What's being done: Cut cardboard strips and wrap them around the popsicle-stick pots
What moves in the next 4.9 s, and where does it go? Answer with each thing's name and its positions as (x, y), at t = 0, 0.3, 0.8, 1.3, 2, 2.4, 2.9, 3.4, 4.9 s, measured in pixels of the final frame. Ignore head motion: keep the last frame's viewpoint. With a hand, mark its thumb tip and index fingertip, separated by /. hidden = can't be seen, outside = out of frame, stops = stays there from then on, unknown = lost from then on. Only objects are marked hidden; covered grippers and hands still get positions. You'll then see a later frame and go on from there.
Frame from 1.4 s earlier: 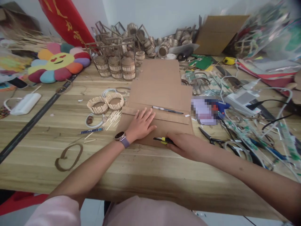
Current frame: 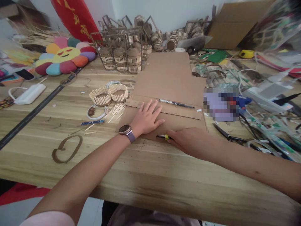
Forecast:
right hand: (169, 140)/(172, 140) (168, 139)/(171, 140) (174, 143)/(169, 141) unknown

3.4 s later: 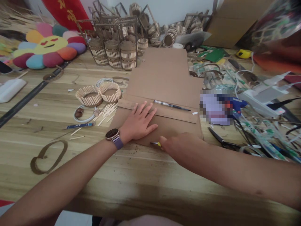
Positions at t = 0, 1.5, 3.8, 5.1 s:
yellow and black utility knife: (162, 146) (163, 144) hidden (204, 155)

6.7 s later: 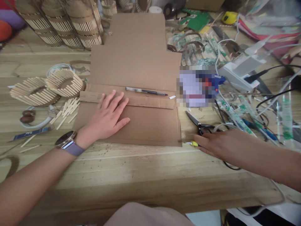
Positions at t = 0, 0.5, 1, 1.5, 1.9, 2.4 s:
yellow and black utility knife: hidden hidden (205, 145) (173, 141) (139, 136) (137, 136)

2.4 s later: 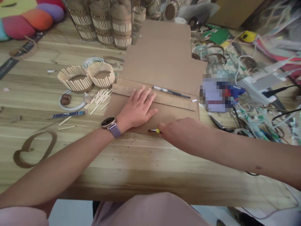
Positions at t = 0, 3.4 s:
yellow and black utility knife: (160, 131) (139, 129)
left hand: (156, 110)/(155, 94) (139, 108)/(140, 93)
right hand: (173, 134)/(167, 135) (139, 132)/(144, 134)

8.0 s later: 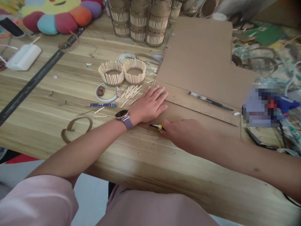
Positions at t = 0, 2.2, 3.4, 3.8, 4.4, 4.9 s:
yellow and black utility knife: (162, 128) (216, 155) (156, 150) (165, 150) (176, 150) (178, 151)
large flat brown cardboard sheet: (200, 82) (205, 92) (199, 90) stops
left hand: (166, 107)/(167, 94) (171, 128)/(174, 112) stops
right hand: (166, 131)/(168, 132) (210, 155)/(203, 160) (169, 162)/(161, 159) unknown

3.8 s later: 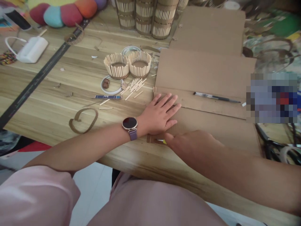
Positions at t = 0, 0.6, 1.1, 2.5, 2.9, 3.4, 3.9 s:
yellow and black utility knife: (167, 142) (179, 143) (181, 144) (165, 141) (161, 140) (159, 141) (171, 143)

